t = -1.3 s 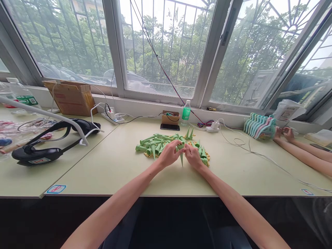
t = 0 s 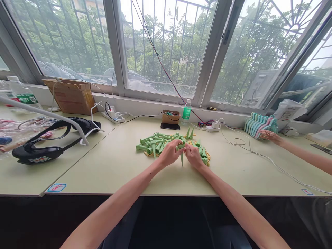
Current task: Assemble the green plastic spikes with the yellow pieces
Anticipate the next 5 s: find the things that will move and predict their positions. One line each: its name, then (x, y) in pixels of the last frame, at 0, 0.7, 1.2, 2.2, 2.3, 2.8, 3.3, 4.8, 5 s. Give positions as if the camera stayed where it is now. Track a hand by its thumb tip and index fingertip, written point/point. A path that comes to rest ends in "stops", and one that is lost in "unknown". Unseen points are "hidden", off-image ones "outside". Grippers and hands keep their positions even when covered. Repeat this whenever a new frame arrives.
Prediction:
green plastic spike: (182, 155) (181, 154) (181, 152) (182, 147) stops

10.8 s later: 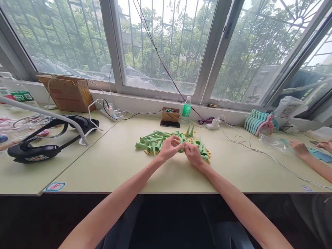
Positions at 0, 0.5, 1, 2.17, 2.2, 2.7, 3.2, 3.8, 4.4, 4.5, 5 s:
green plastic spike: (182, 149) (181, 149) (181, 149) (181, 149) (181, 149) (181, 149) (181, 149) (182, 148) (182, 147) (182, 146) (183, 142)

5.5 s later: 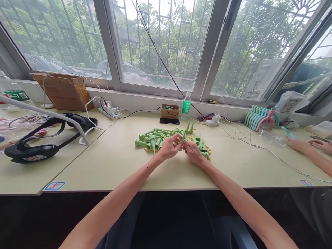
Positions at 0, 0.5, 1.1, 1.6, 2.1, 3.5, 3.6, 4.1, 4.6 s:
green plastic spike: (183, 139) (183, 139) (183, 139) (182, 139) (180, 148) (181, 141) stops
left hand: (184, 144)/(183, 142) (184, 144)/(183, 142) (184, 144)/(184, 142) (185, 144)/(182, 142) (185, 144)/(179, 143) (184, 140)/(182, 141) (183, 138)/(181, 142) stops

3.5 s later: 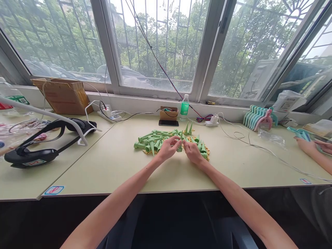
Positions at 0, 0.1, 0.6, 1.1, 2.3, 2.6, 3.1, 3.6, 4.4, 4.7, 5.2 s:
green plastic spike: (181, 142) (181, 141) (181, 140) (181, 140) (183, 146) (185, 149) (184, 153) stops
left hand: (183, 142)/(182, 142) (182, 139)/(181, 143) (181, 139)/(179, 146) (182, 138)/(180, 146) (184, 142)/(181, 145) (184, 145)/(181, 144) (186, 148)/(182, 145) (184, 145)/(181, 143) (180, 138)/(179, 144) stops

